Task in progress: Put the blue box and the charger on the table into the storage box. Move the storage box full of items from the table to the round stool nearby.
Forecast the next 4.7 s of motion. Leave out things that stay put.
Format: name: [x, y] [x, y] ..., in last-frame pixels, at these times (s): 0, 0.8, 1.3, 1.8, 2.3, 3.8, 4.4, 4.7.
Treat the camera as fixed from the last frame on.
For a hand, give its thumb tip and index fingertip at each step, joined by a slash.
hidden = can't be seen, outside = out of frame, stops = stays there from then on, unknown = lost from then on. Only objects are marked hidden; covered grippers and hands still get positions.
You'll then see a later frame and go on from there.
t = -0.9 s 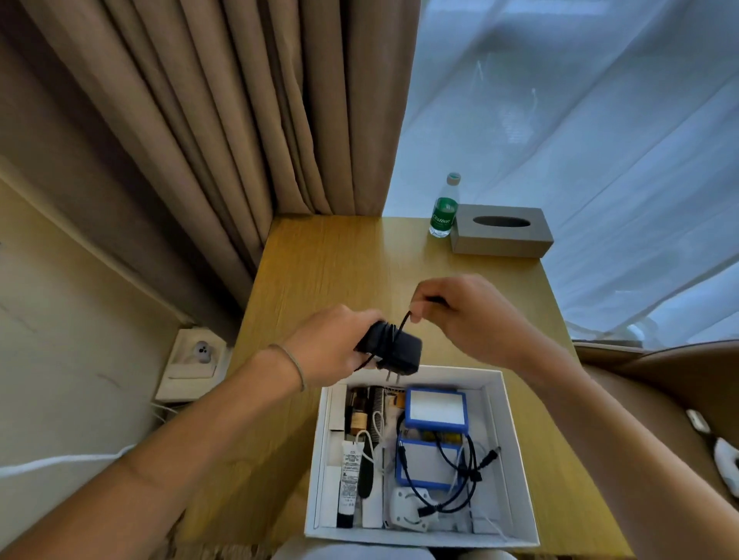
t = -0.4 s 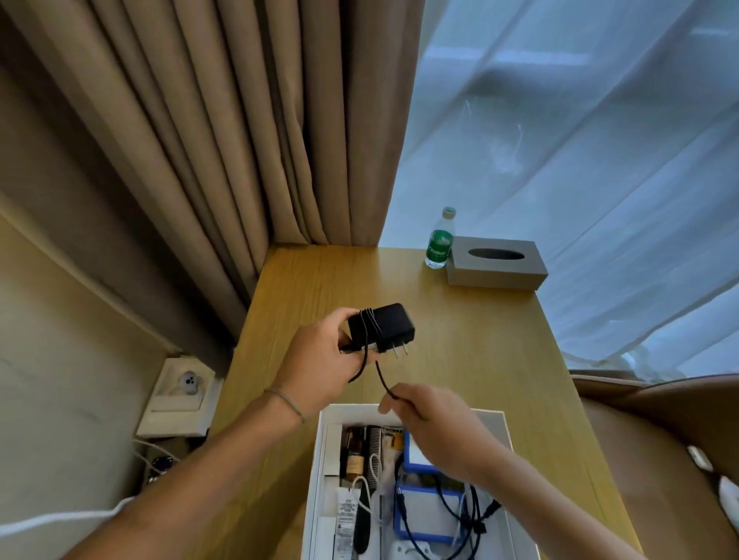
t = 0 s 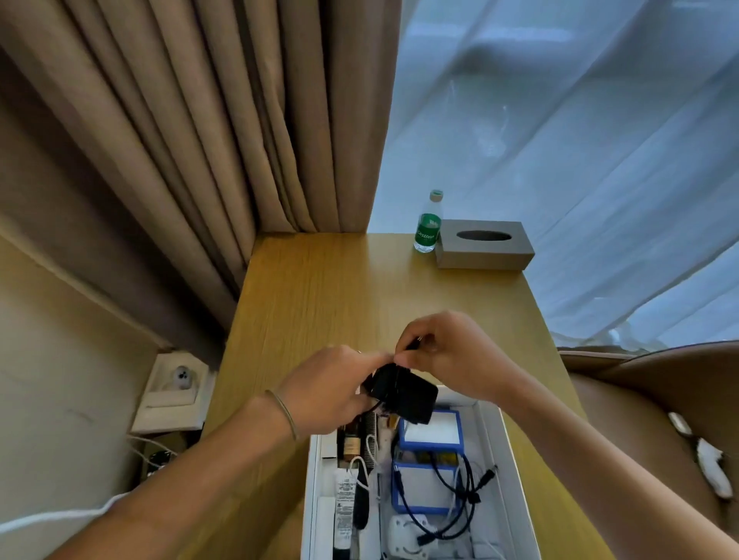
black charger with cable: [402, 393] [421, 443] [361, 506] [351, 515] [366, 519] [368, 470] [369, 546] outside
white open storage box with items: [418, 479] [418, 479] [418, 479] [418, 479] [418, 479] [416, 447] [437, 551] outside
left hand: [374, 394]/[400, 363] [345, 392]/[356, 358] [319, 409]/[327, 378] [323, 407]/[319, 372] [319, 435]/[301, 463] [322, 405]/[307, 430] [360, 438]/[332, 458] [407, 520]/[371, 546]
right hand: [395, 356]/[394, 361] [412, 424]/[413, 417] [359, 532]/[361, 497] [343, 551]/[352, 506] [483, 428]/[485, 454] [519, 460]/[529, 498] outside outside

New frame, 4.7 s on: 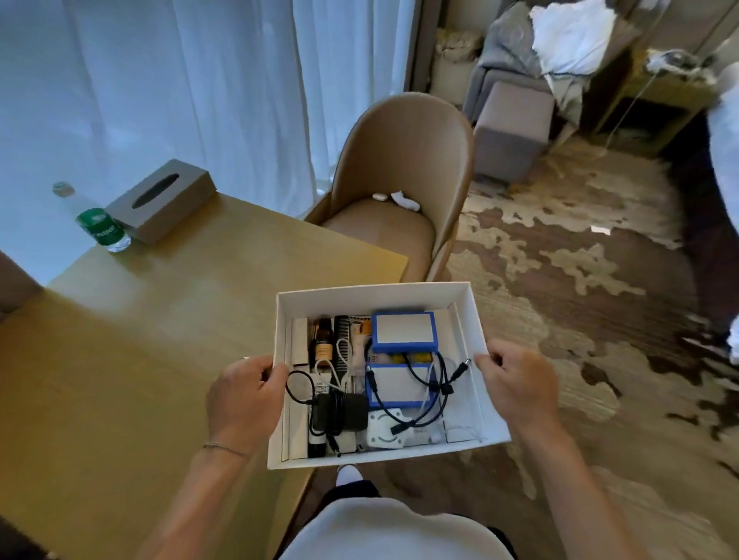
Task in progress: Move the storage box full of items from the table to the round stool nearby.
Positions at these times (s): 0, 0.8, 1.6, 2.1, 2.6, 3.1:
black charger with cable: [341, 411] outside outside outside hidden hidden
white open storage box with items: [382, 374] outside outside hidden hidden hidden
left hand: [278, 368]/[268, 399] outside outside outside unknown
right hand: [480, 358]/[500, 379] outside unknown

